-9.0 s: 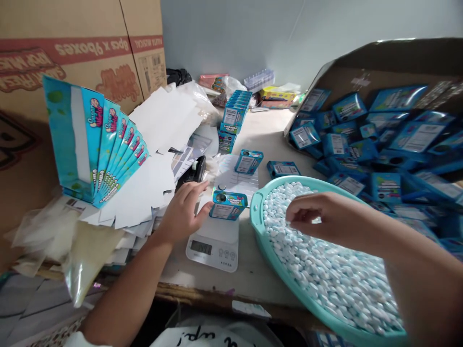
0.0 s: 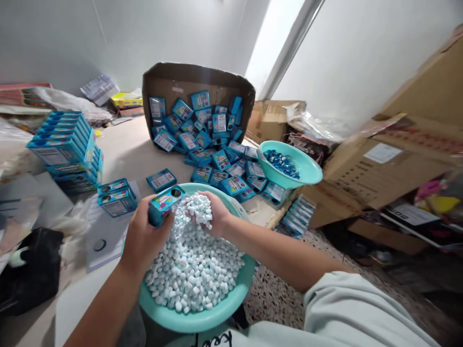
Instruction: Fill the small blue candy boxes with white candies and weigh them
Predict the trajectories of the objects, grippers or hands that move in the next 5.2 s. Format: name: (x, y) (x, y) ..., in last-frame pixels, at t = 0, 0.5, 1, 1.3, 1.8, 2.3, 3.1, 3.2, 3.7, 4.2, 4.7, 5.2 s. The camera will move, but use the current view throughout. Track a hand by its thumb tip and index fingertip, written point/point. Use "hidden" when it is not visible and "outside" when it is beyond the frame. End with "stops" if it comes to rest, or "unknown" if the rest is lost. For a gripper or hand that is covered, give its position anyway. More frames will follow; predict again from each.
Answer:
small blue candy box: (166, 203) (179, 211) (182, 216) (181, 216) (180, 216) (180, 218) (179, 217) (179, 217) (181, 217) (176, 219) (179, 216) (179, 215)
handful of white candies: (198, 209) (212, 187) (207, 190) (204, 195) (203, 194) (193, 199) (189, 200) (188, 200) hidden hidden hidden hidden
left hand: (171, 211)/(160, 198) (175, 222)/(176, 203) (175, 227)/(182, 208) (175, 228)/(182, 209) (175, 228)/(181, 209) (176, 229)/(181, 210) (176, 228)/(179, 208) (176, 228)/(179, 208) (176, 228)/(180, 207) (177, 227)/(180, 208) (179, 226)/(179, 208) (180, 223)/(179, 207)
right hand: (196, 192)/(189, 196) (211, 170)/(210, 174) (208, 168)/(207, 178) (209, 171)/(209, 183) (208, 168)/(206, 181) (204, 168)/(204, 186) (211, 167)/(202, 187) (211, 167)/(201, 186) (205, 174)/(189, 194) (176, 213)/(176, 213) (188, 209)/(187, 212) (193, 205)/(187, 203)

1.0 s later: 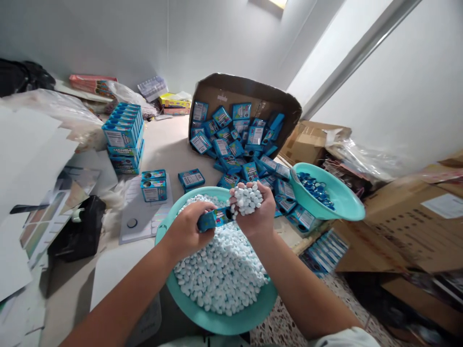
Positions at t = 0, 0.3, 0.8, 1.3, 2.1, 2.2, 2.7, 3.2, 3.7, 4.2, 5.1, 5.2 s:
handful of white candies: (247, 200) (244, 204) (244, 202) (237, 205) (233, 205) (232, 205) hidden hidden hidden hidden hidden hidden
right hand: (253, 179)/(250, 189) (254, 182)/(251, 193) (255, 179)/(250, 191) (257, 179)/(250, 196) (265, 180)/(249, 196) (265, 180)/(249, 195) (260, 185)/(236, 200) (220, 215)/(220, 214) (227, 213)/(226, 216) (232, 210)/(227, 208) (228, 221)/(220, 209) (230, 220)/(223, 210)

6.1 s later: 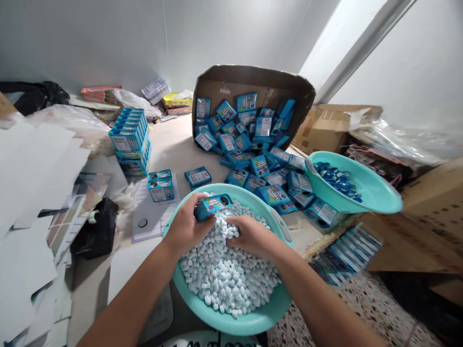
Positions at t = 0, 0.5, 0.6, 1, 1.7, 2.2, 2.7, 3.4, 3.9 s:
small blue candy box: (213, 205) (215, 212) (215, 213) (219, 219) (216, 218) (214, 213) (211, 206) (213, 211) (216, 210)
handful of white candies: (230, 231) (255, 197) (252, 192) (251, 197) (238, 206) hidden hidden hidden hidden
left hand: (212, 216)/(209, 198) (210, 222)/(213, 206) (210, 223)/(215, 208) (209, 229)/(218, 212) (210, 228)/(219, 211) (212, 223)/(216, 205) (212, 216)/(210, 201) (218, 222)/(209, 203) (218, 218)/(206, 203)
right hand: (226, 239)/(225, 233) (237, 191)/(246, 192) (238, 182)/(247, 185) (243, 184)/(254, 185) (244, 184)/(251, 195) (235, 196)/(229, 201) (232, 209)/(225, 206) (230, 209)/(223, 208) (221, 218)/(218, 216)

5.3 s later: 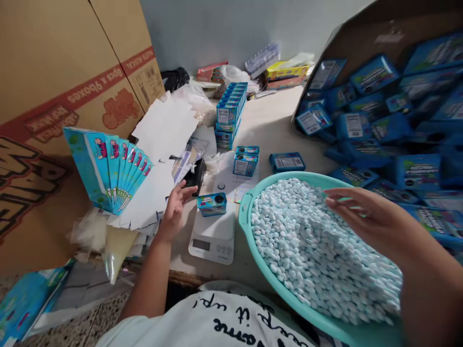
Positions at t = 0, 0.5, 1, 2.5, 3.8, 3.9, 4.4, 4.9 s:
small blue candy box: (212, 204) (212, 204) (211, 203) (280, 201) (305, 201) (304, 201) (289, 199) (305, 218)
left hand: (177, 207)/(185, 182) (174, 205)/(182, 181) (207, 213)/(201, 187) (275, 213)/(264, 190) (303, 212)/(294, 191) (299, 212)/(291, 192) (285, 212)/(276, 194) (306, 226)/(305, 207)
right hand: (321, 199)/(322, 197) (305, 215)/(303, 217) unknown

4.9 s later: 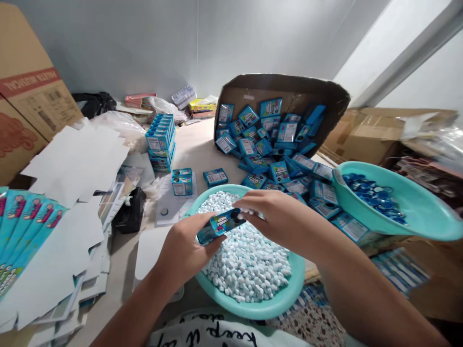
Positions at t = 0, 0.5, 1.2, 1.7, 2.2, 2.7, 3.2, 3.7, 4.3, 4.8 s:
small blue candy box: (221, 226) (221, 224) (221, 224) (219, 225) (137, 236) (152, 234) stops
left hand: (222, 233)/(219, 216) (224, 232)/(221, 215) (221, 233)/(222, 217) (218, 236)/(215, 220) (141, 242)/(131, 229) (111, 252)/(129, 225) (113, 249)/(125, 231) (119, 244)/(130, 231) (113, 242)/(121, 228) (124, 238)/(130, 227)
right hand: (249, 210)/(233, 215) (242, 215)/(229, 207) (238, 218)/(236, 216) (258, 205)/(243, 191) (222, 238)/(223, 219) (218, 234)/(228, 228) (229, 212)/(234, 210) unknown

